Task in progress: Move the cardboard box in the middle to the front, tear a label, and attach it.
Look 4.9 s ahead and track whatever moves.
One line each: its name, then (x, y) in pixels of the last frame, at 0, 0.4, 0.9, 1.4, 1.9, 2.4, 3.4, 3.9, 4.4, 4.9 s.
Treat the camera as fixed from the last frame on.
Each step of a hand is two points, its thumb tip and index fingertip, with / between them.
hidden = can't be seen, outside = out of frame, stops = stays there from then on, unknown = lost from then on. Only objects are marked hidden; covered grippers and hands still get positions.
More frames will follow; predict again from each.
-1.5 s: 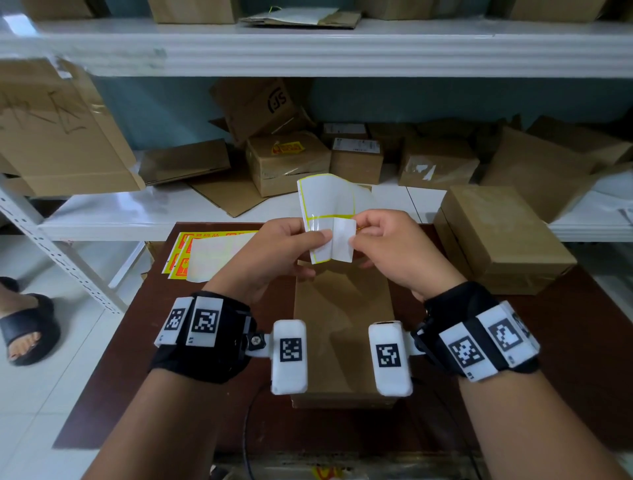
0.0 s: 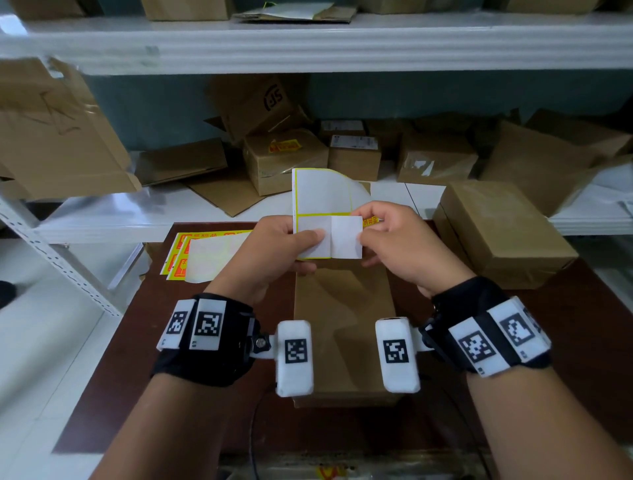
yellow-edged label backing sheet: (325, 207) (326, 210) (322, 207) (327, 202) (325, 203) (322, 204) (317, 202) (312, 202) (305, 201) (301, 201)
yellow and red fragile label: (346, 238) (346, 238) (342, 237) (343, 235) (345, 236) (347, 235) (355, 232) (359, 231) (361, 230) (364, 228)
left hand: (321, 228)/(329, 231) (328, 229)/(333, 232) (319, 230)/(326, 230) (322, 227)/(329, 229) (319, 225)/(327, 228) (316, 225)/(323, 223) (305, 222)/(312, 219) (299, 221)/(306, 218) (295, 220)/(302, 218) (290, 219)/(298, 214)
right hand: (361, 233)/(344, 225) (360, 236)/(342, 227) (357, 235)/(338, 224) (357, 236)/(339, 223) (361, 237)/(338, 223) (365, 240)/(343, 223) (376, 236)/(357, 218) (384, 234)/(366, 215) (389, 232)/(371, 214) (392, 229)/(375, 212)

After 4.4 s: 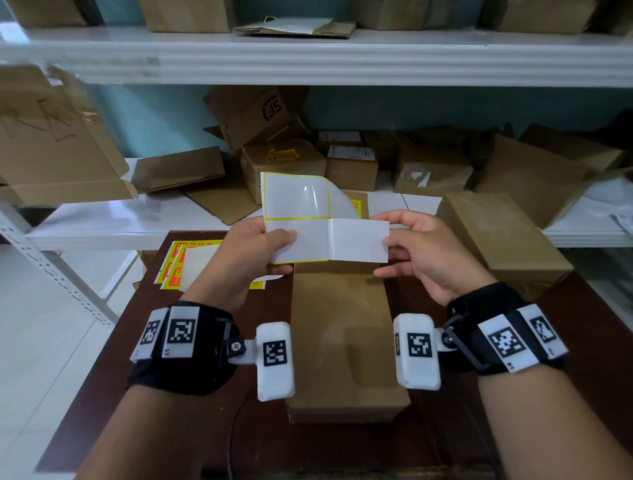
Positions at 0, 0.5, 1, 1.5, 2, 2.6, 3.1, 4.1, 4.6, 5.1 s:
yellow-edged label backing sheet: (306, 216) (302, 215) (301, 216) (308, 223) (345, 234) stops
yellow and red fragile label: (359, 240) (362, 239) (366, 236) (370, 234) (373, 234) (354, 241) (339, 240) (335, 239) (335, 255) (338, 265)
left hand: (293, 231)/(300, 228) (288, 229)/(296, 224) (284, 228)/(292, 224) (286, 229)/(284, 223) (288, 233)/(275, 216) (338, 234)/(354, 235) (337, 229)/(337, 238) (311, 232)/(310, 238) (313, 245)/(312, 248) (315, 257)/(306, 243)
right hand: (386, 243)/(368, 225) (390, 240)/(373, 223) (394, 240)/(377, 220) (396, 239)/(379, 220) (395, 235)/(381, 218) (362, 241)/(355, 221) (348, 243)/(342, 225) (363, 243)/(367, 230) (362, 258)/(365, 245) (365, 265)/(369, 251)

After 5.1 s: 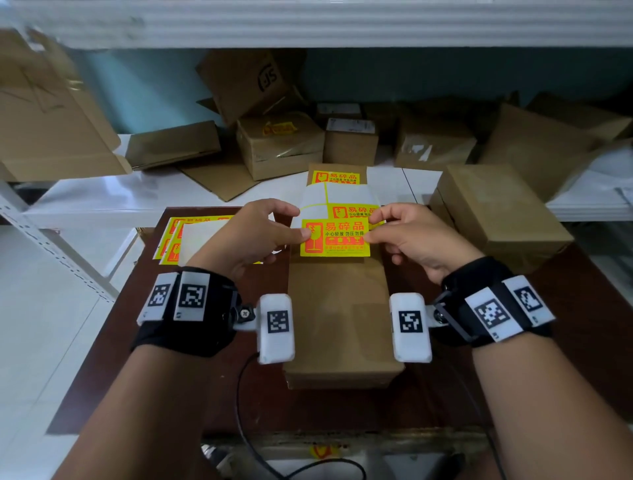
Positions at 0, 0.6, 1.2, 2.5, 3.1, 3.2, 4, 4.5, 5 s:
yellow and red fragile label: (335, 238) (336, 248) (336, 250) (338, 257) (337, 258) (337, 258) (337, 260) stops
left hand: (311, 229)/(303, 216) (315, 237)/(307, 230) (311, 245)/(301, 235) (312, 256)/(308, 238) (310, 258)/(307, 240) (310, 258)/(306, 240) (313, 262)/(308, 241) (312, 261)/(302, 225) (315, 261)/(306, 277)
right hand: (362, 237)/(366, 223) (362, 249)/(368, 236) (364, 254)/(369, 238) (368, 264)/(377, 244) (367, 262)/(379, 243) (368, 262)/(380, 244) (368, 267)/(379, 247) (365, 267)/(378, 247) (366, 263)/(365, 257)

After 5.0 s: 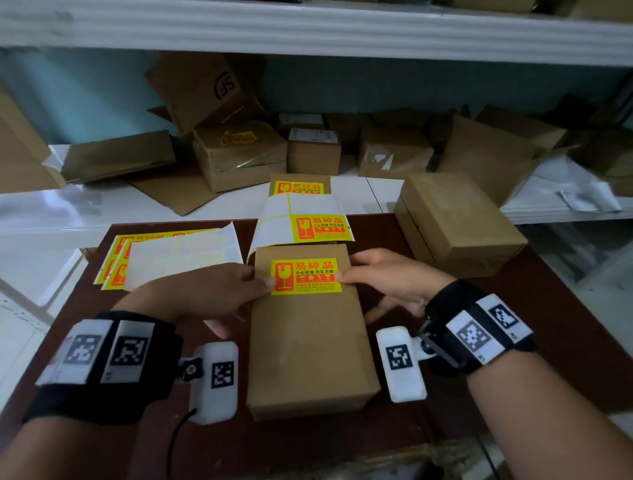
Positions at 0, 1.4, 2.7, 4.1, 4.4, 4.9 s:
brown cardboard box: (310, 329) (291, 249) (286, 255) (306, 261) stops
yellow and red fragile label: (306, 276) (289, 203) (286, 216) (305, 224) stops
left hand: (278, 276)/(270, 294) (287, 205)/(246, 177) (279, 194)/(239, 197) (258, 193)/(258, 199) (277, 201)/(255, 201) (257, 200)/(260, 207)
right hand: (332, 276)/(332, 269) (294, 209)/(322, 185) (294, 206)/(334, 170) (347, 189)/(353, 172) (310, 199)/(339, 175) (326, 200)/(321, 200)

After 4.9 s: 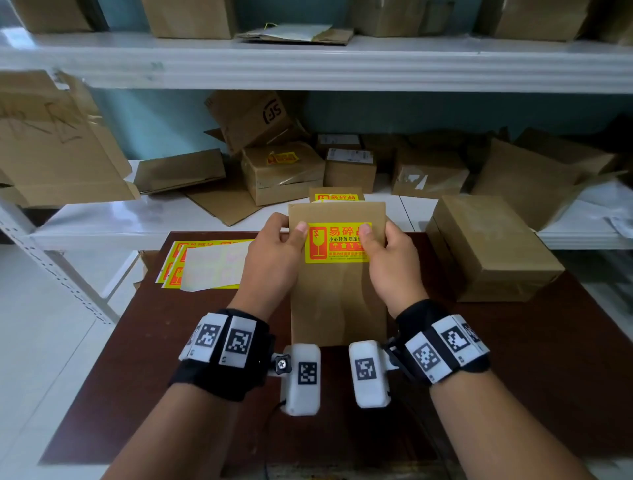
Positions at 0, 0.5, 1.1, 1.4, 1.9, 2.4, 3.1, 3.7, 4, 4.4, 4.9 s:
left hand: (301, 219)/(302, 224) (310, 220)/(300, 226) (310, 248)/(305, 227) (310, 247)/(305, 228) (310, 242)/(303, 228) (319, 253)/(302, 229) (330, 247)/(308, 227) (314, 258)/(308, 233) (322, 250)/(315, 229) (337, 219)/(299, 217) (313, 217)/(299, 222)
right hand: (362, 221)/(357, 220) (365, 214)/(354, 224) (359, 236)/(355, 222) (359, 235)/(355, 226) (366, 229)/(355, 224) (355, 249)/(354, 227) (334, 247)/(368, 227) (368, 249)/(367, 224) (364, 242)/(376, 228) (343, 218)/(386, 203) (358, 216)/(370, 222)

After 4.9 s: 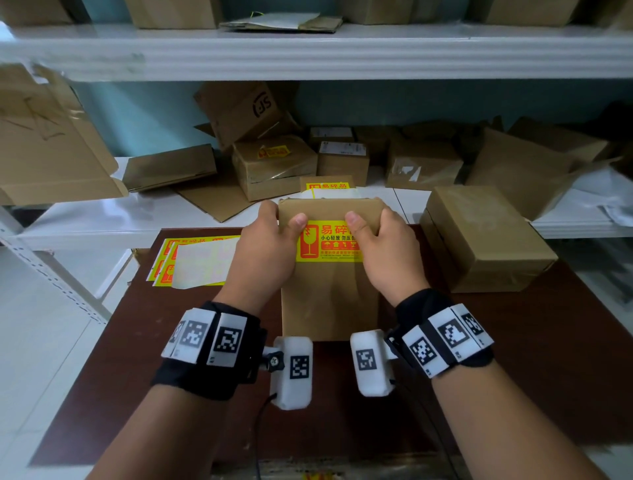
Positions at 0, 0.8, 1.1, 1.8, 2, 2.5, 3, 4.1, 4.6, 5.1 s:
brown cardboard box: (330, 270) (330, 270) (331, 270) (329, 272) (340, 272) (338, 272) (358, 259) (358, 252) (348, 251) (348, 249)
yellow and red fragile label: (329, 241) (330, 239) (330, 239) (330, 239) (340, 238) (336, 238) (356, 230) (364, 223) (352, 217) (346, 216)
left hand: (302, 210)/(288, 216) (301, 212)/(289, 214) (291, 213)/(290, 216) (295, 209)/(288, 212) (298, 211)/(296, 214) (295, 213)/(293, 220) (311, 212)/(301, 210) (323, 221)/(306, 197) (330, 217)/(305, 186) (325, 232)/(310, 191)
right hand: (348, 208)/(362, 214) (349, 217)/(350, 218) (359, 215)/(351, 212) (343, 214)/(357, 213) (316, 232)/(378, 202) (344, 223)/(360, 209) (349, 201)/(373, 196) (338, 215)/(401, 177) (380, 208)/(400, 179) (368, 224)/(389, 179)

